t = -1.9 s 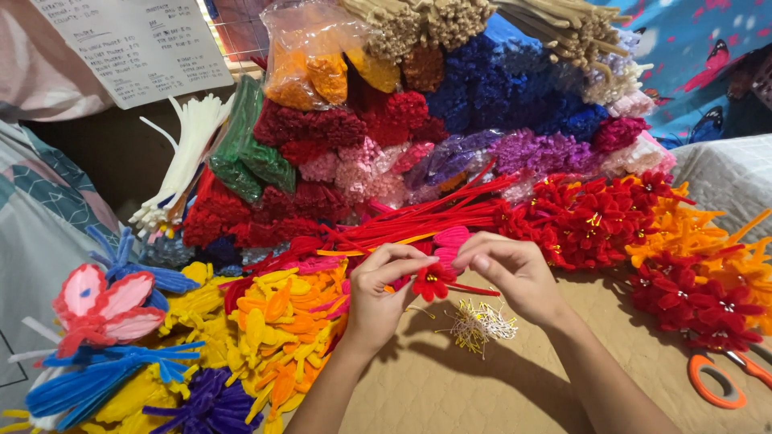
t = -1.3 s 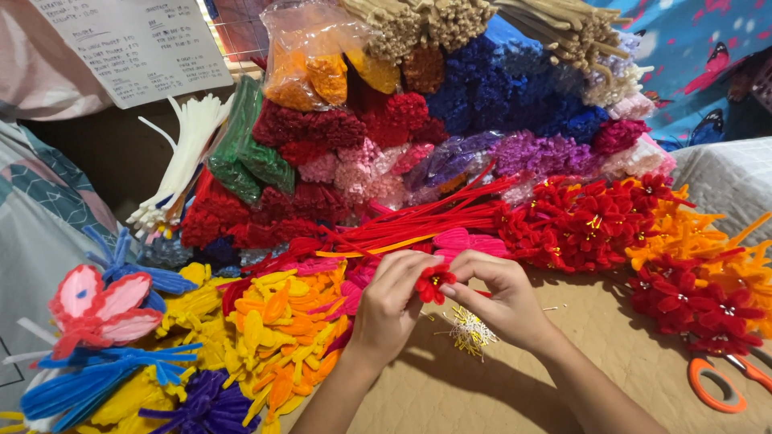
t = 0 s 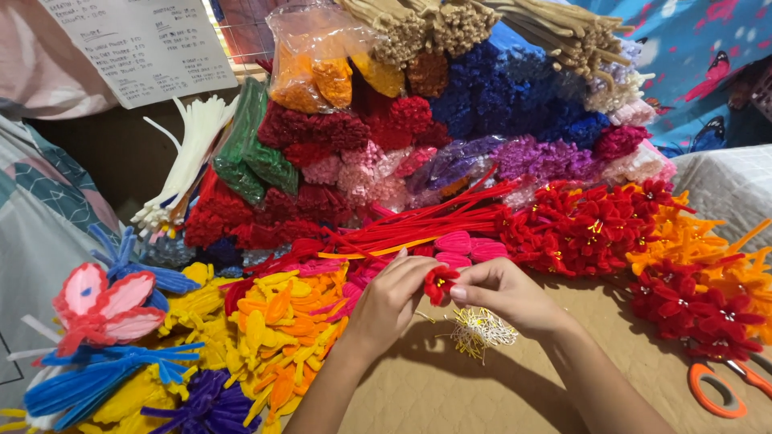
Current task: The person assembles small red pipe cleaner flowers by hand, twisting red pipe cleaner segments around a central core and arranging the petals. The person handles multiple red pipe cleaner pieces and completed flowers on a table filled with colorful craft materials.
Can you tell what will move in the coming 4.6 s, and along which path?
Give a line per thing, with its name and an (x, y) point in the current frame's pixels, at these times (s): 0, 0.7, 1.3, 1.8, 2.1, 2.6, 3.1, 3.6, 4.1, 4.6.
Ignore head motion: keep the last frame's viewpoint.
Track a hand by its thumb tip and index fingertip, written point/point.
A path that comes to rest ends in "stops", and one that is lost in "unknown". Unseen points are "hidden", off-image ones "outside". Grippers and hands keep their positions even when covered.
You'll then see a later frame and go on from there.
left hand: (426, 282)/(442, 267) (425, 289)/(441, 261) (427, 284)/(442, 259) (436, 281)/(443, 257) (421, 280)/(435, 253) (413, 286)/(434, 255) (424, 282)/(435, 260) (409, 291)/(439, 260) (407, 291)/(431, 258) (417, 285)/(439, 264)

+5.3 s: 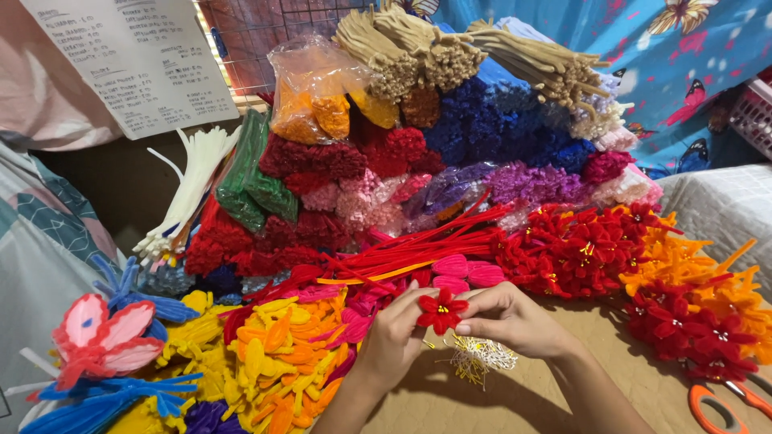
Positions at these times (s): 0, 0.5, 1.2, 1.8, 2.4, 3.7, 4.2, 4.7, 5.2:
small red pipe cleaner flower: (442, 311) (436, 302) (435, 317) (439, 310) (510, 300) stops
red pipe cleaner: hidden hidden hidden hidden hidden hidden (418, 227) (477, 156) (489, 216)
red pipe cleaner: hidden hidden hidden hidden hidden hidden hidden (411, 395) (419, 313)
left hand: (422, 332)/(443, 293) (421, 309)/(432, 281) (444, 319)/(442, 292) (437, 311)/(439, 286) (434, 312)/(432, 283) (357, 278)/(358, 264) (355, 275)/(340, 256) (454, 346)/(415, 344) (415, 317)/(403, 330)
right hand: (456, 332)/(447, 332) (464, 299)/(451, 292) (460, 299)/(448, 299) (458, 298)/(455, 305) (691, 186)/(680, 184) (405, 271)/(405, 267) (430, 189)/(427, 185) (473, 155)/(465, 150) (504, 225)/(500, 213)

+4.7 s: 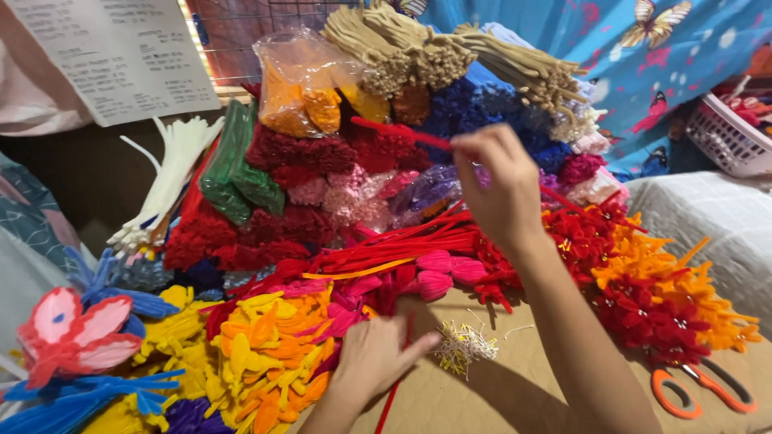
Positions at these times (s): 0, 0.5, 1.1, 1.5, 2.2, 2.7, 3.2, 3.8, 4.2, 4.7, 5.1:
red pipe cleaner: (464, 152) (474, 210) (419, 316) (427, 344) (421, 345) (424, 344) (407, 310) (426, 313) (403, 320) (413, 292) (410, 284)
red pipe cleaner: (394, 386) (403, 306) hidden hidden hidden hidden hidden hidden hidden hidden hidden
left hand: (437, 337)/(399, 337) (398, 310)/(387, 323) (373, 283)/(395, 299) (418, 356)/(420, 355) (416, 358)/(416, 358) (416, 358)/(417, 356) (408, 300)/(404, 309) (407, 297)/(416, 294) (408, 298)/(407, 300) (406, 304)/(413, 282) (404, 299)/(412, 283)
right hand: (460, 151)/(453, 146) (487, 219)/(484, 208) (447, 314)/(454, 318) (437, 342)/(436, 343) (430, 345)/(437, 344) (441, 339)/(443, 339) (422, 306)/(425, 315) (424, 292)/(427, 298) (409, 299)/(414, 300) (417, 288)/(419, 289) (409, 295)/(413, 290)

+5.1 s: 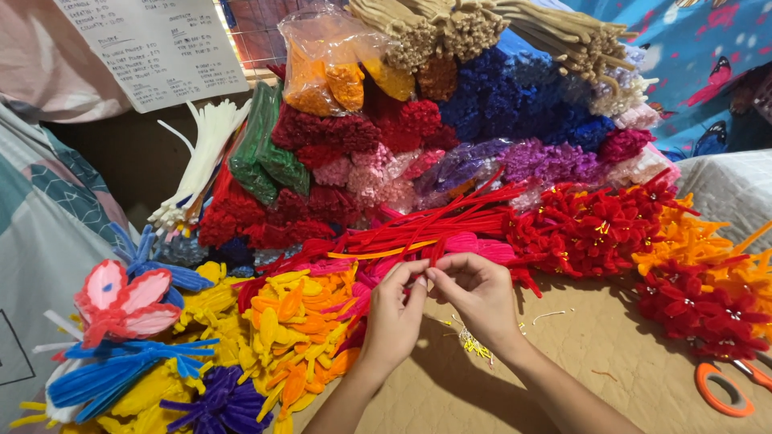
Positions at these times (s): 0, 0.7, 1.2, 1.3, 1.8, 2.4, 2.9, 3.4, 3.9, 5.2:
red pipe cleaner: (431, 263) (429, 260) (431, 272) (440, 288) (459, 403) (473, 338) (446, 359) (474, 341) (468, 324) (457, 345)
left hand: (424, 278)/(433, 262) (428, 273)/(429, 275) (424, 279)/(426, 289) (435, 296)/(437, 299) (466, 397)/(462, 397) (460, 351)/(452, 344) (459, 375)/(461, 373) (457, 356)/(455, 353) (465, 326)/(467, 326) (461, 363)/(447, 378)
right hand: (430, 274)/(433, 269) (434, 278)/(433, 276) (441, 291)/(440, 276) (467, 296)/(473, 268) (498, 409)/(480, 383) (474, 342)/(468, 337) (481, 369)/(479, 362) (497, 325)/(495, 338) (481, 334)/(464, 325) (488, 332)/(468, 322)

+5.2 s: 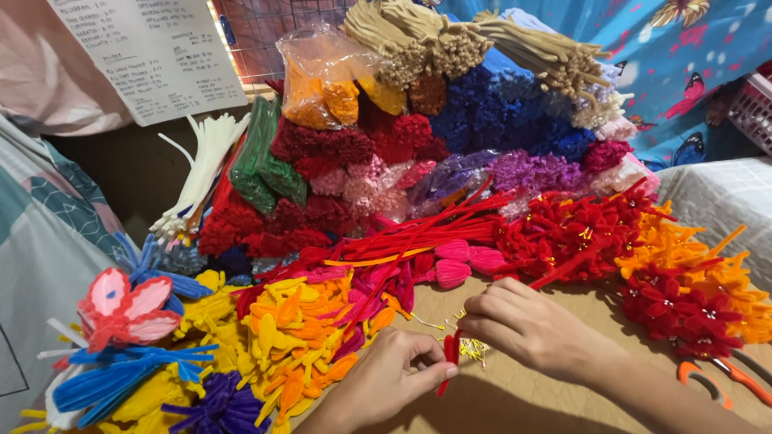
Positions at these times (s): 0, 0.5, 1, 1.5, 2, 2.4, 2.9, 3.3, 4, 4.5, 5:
red pipe cleaner: (451, 351) (448, 342) (450, 332) (449, 339) (449, 350) (450, 356) (445, 352) (442, 337) (444, 325) (449, 347) (428, 298)
left hand: (455, 369)/(442, 384) (455, 357)/(447, 376) (458, 346)/(443, 359) (451, 352)/(445, 356) (454, 364)/(446, 378) (451, 375)/(442, 381) (444, 371)/(432, 374) (441, 350)/(430, 355) (443, 336)/(440, 339) (458, 363)/(433, 372) (434, 304)/(437, 305)
right hand: (480, 337)/(462, 328) (460, 329)/(458, 328) (459, 325)/(449, 308) (466, 326)/(459, 328) (463, 363)/(454, 356) (456, 371)/(460, 368) (453, 364)/(461, 367) (451, 345)/(448, 343) (461, 321)/(457, 328) (456, 342)/(457, 348) (439, 334)/(440, 339)

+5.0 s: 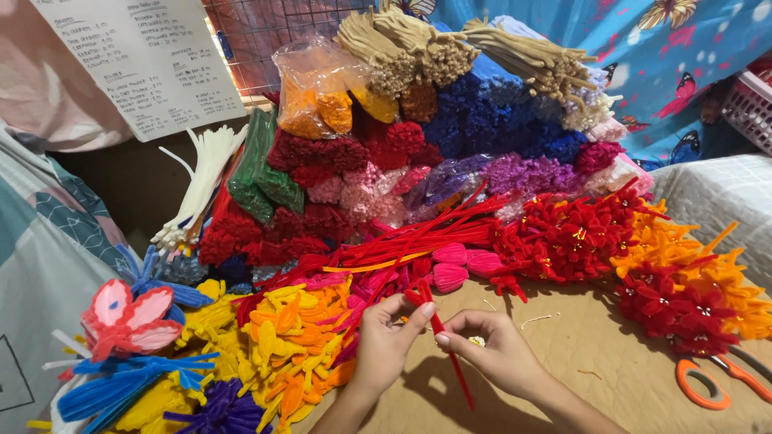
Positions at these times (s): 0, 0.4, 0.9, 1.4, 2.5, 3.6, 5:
red pipe cleaner: (426, 301) (432, 312) (436, 339) (441, 358) (445, 341) (438, 343) (437, 331)
left hand: (432, 307)/(434, 308) (439, 318)/(439, 330) (443, 351)/(435, 365) (449, 373)/(428, 387) (458, 354)/(460, 352) (444, 360)/(427, 372) (445, 345)/(443, 355)
right hand: (438, 337)/(439, 342) (464, 319)/(456, 315) (464, 338)/(451, 336) (466, 343)/(457, 333) (455, 334)/(452, 332) (449, 362)/(446, 350) (458, 356)/(448, 342)

